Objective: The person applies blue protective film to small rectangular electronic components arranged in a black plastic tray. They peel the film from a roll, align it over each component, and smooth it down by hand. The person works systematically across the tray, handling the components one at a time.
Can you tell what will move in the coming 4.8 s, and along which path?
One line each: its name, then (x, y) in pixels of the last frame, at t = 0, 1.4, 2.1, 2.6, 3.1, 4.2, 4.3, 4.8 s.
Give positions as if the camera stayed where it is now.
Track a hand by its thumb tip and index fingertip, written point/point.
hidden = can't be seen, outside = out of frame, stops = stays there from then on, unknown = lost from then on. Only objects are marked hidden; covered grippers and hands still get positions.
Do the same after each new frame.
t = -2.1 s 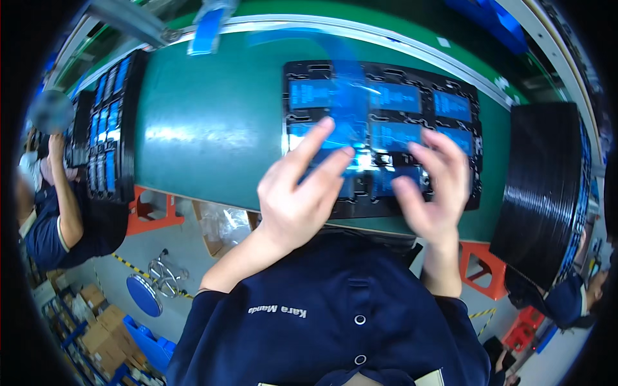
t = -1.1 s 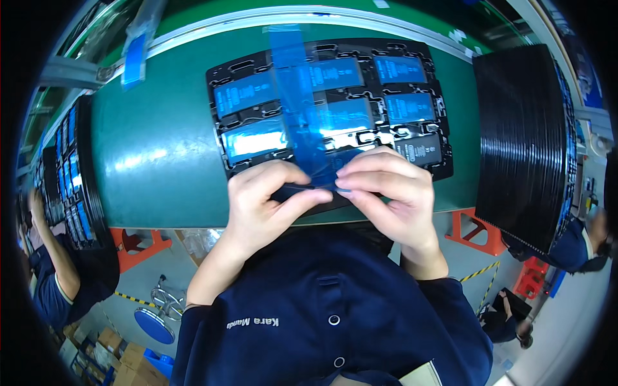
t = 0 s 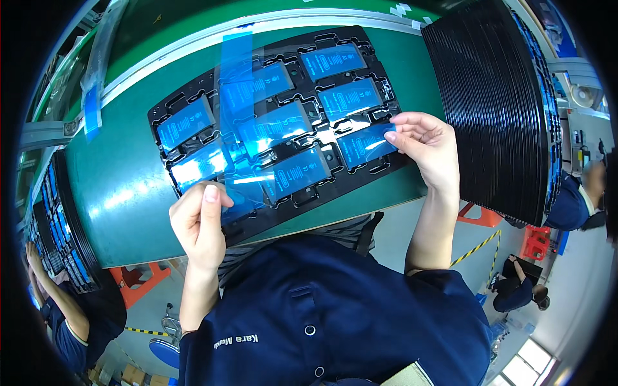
black plastic tray of batteries: (280, 130) (275, 132) (490, 110) (557, 137) (555, 111) (549, 98) stops
clear backing strip with blue films: (237, 116) (177, 131) (162, 120) (192, 122) (202, 120) (186, 206) (177, 222) (215, 257)
blue protective film piece: (367, 145) (370, 154) (535, 229) (558, 199) (565, 164) hidden hidden hidden
blue protective film piece: hidden hidden hidden hidden hidden (221, 251) (217, 252) (245, 218)
left hand: (209, 186)/(224, 205) (165, 201)/(154, 212) (142, 195)/(135, 202) (199, 186)/(184, 202) (207, 184)/(193, 202) (224, 251)/(211, 240) (227, 259)/(209, 256) (208, 270)/(203, 266)
right hand: (390, 136)/(391, 120) (395, 140)/(402, 95) (542, 263)/(557, 213) (544, 234)/(551, 222) (550, 203)/(553, 189) (235, 243)/(227, 234) (237, 250)/(230, 244) (272, 194)/(267, 183)

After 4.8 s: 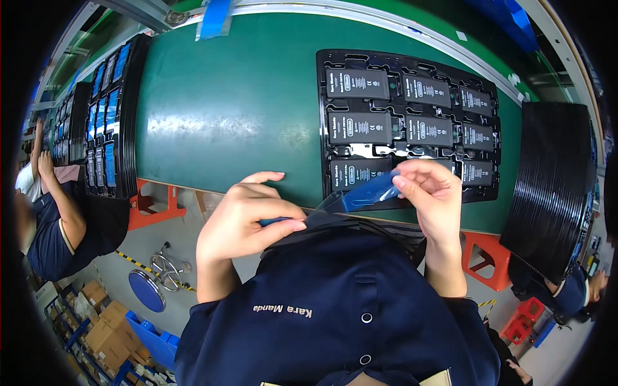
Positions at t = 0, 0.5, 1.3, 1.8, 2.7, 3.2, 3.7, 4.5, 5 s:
clear backing strip with blue films: (317, 216) (339, 226) (341, 231) (347, 218) (339, 262) (329, 247) (331, 226) (340, 178) (342, 174)
blue protective film piece: (372, 191) (367, 176) (363, 178) (358, 175) stops
blue protective film piece: hidden hidden hidden hidden (337, 240) (344, 213) (345, 201) (364, 128) (364, 131)
left hand: (302, 227)/(298, 221) (317, 231)/(316, 223) (317, 232)/(315, 224) (319, 226)/(318, 218) (331, 218)/(329, 231) (330, 198)/(341, 202) (335, 207)/(329, 195) (321, 187)/(313, 175) (321, 179)/(309, 173)
right hand: (398, 181)/(399, 169) (393, 173)/(401, 154) (388, 175)/(396, 160) (381, 176)/(390, 158) (356, 210)/(350, 166) (347, 218)/(349, 192) (353, 211)/(347, 181) (390, 123)/(395, 107) (388, 125)/(393, 112)

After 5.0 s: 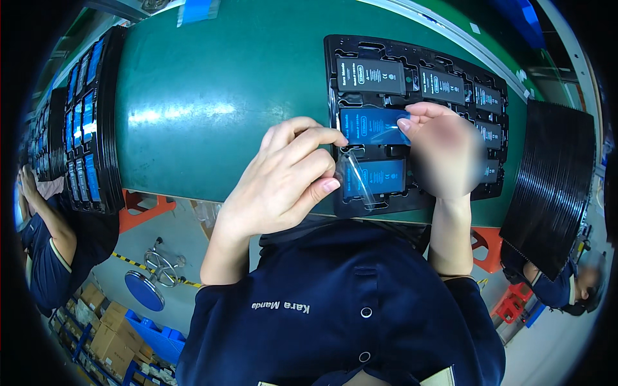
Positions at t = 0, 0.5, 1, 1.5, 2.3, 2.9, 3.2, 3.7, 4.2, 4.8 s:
clear backing strip with blue films: (355, 179) (357, 174) (345, 232) (324, 228) (331, 246) (296, 251) (254, 227) (228, 210) hidden hidden
blue protective film piece: hidden hidden (355, 206) (338, 206) (331, 244) (304, 251) (331, 254) (381, 111) (373, 70) (370, 81)
left hand: (332, 184)/(319, 177) (330, 182)/(320, 177) (320, 255)/(327, 257) (340, 190)/(348, 173) (327, 244)/(332, 235) (300, 230)/(302, 237) (228, 218)/(232, 218) (222, 214)/(219, 209) (334, 128)/(327, 58) (341, 135)/(326, 72)
right hand: (402, 123)/(407, 107) (395, 132)/(409, 109) (370, 199)/(358, 155) (356, 206)/(360, 162) (347, 246)/(338, 240) (331, 254)/(327, 252) (363, 245)/(362, 241) (417, 120)/(421, 96) (405, 68)/(408, 54) (397, 77)/(401, 65)

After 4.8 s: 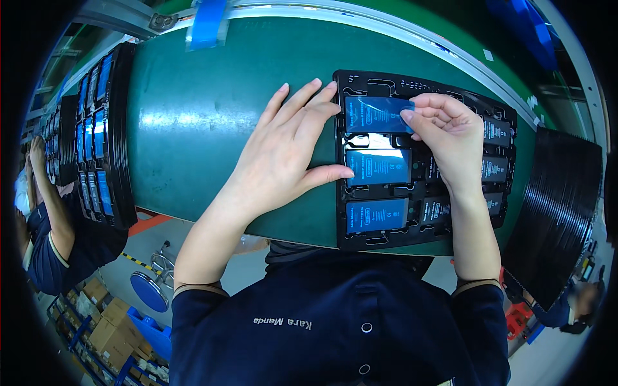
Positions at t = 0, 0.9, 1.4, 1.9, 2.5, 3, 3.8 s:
clear backing strip with blue films: hidden hidden (211, 10) (207, 27) (324, 84) (341, 67) (370, 81)
blue protective film piece: hidden hidden hidden hidden (365, 154) (381, 113) (461, 113)
left hand: (346, 172)/(334, 110) (212, 29)/(199, 10) (200, 28)/(193, 17) (181, 45)/(174, 31) (361, 180)/(389, 125) (383, 135)/(392, 123) (370, 107)/(367, 131)
right hand: (405, 114)/(410, 100) (402, 126)/(408, 99) (400, 130)/(407, 108) (398, 132)/(403, 112) (388, 155)/(385, 104) (407, 143)/(410, 118) (489, 121)/(487, 108)

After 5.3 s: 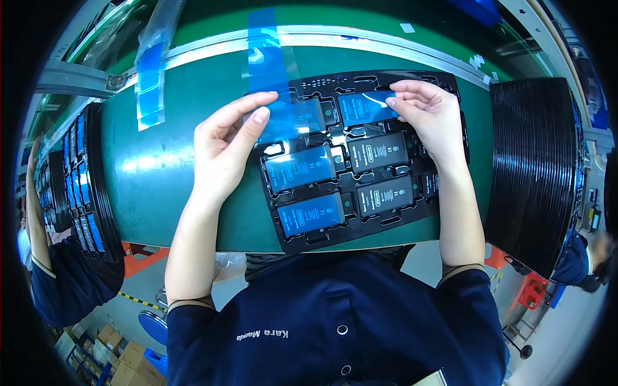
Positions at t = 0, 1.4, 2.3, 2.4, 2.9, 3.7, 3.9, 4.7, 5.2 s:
clear backing strip with blue films: (270, 82) (293, 122) (292, 122) (291, 122) (327, 130) (327, 160) (300, 163) (294, 156) (297, 156)
blue protective film piece: hidden hidden hidden hidden hidden (358, 184) (416, 172) (384, 195) (381, 194)
left hand: (267, 115)/(271, 95) (268, 119)/(278, 140) (271, 124)/(276, 140) (276, 133)/(277, 142) (307, 162)/(318, 131) (325, 174)/(316, 171) (265, 127)/(271, 155) (284, 137)/(276, 157) (293, 152)/(269, 167)
right hand: (390, 101)/(391, 86) (406, 142)/(410, 122) (400, 149)/(405, 132) (399, 148)/(403, 133) (394, 153)/(401, 124) (389, 185)/(389, 173) (440, 179)/(447, 165) (406, 195)/(411, 180) (403, 193)/(407, 179)

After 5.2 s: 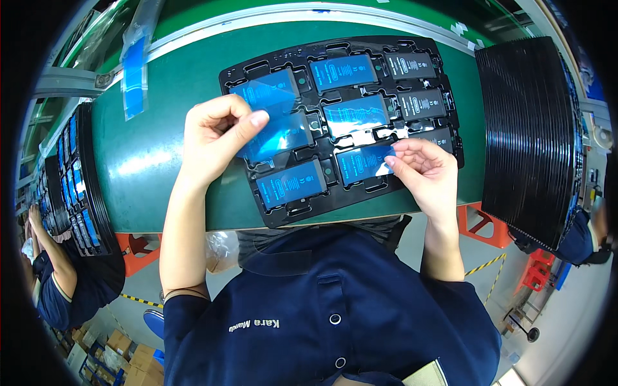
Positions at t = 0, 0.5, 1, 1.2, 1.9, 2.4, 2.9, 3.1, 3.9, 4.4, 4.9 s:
clear backing strip with blue films: (272, 125) (304, 182) (303, 178) (302, 175) (264, 149) (267, 145) (264, 143) (256, 125) (212, 244) hidden hidden
blue protective film piece: (268, 121) (306, 180) (303, 178) (302, 175) (415, 63) (408, 69) (404, 69) stops
left hand: (266, 120)/(244, 137) (308, 181)/(294, 169) (305, 158)/(309, 147) (306, 151)/(308, 144) (248, 108)/(243, 109) (242, 110)/(239, 111) (241, 112)/(238, 113) (230, 116)/(231, 115) (199, 244)/(202, 246) (214, 260)/(219, 251) (140, 109)/(129, 93)
right hand: (389, 160)/(393, 145) (333, 165)/(329, 123) (332, 153)/(326, 140) (334, 163)/(324, 153) (435, 63)/(436, 48) (428, 66)/(430, 55) (425, 67)/(427, 56) (423, 68)/(425, 57) (420, 68)/(419, 53) (421, 68)/(419, 54) (416, 68)/(418, 61)

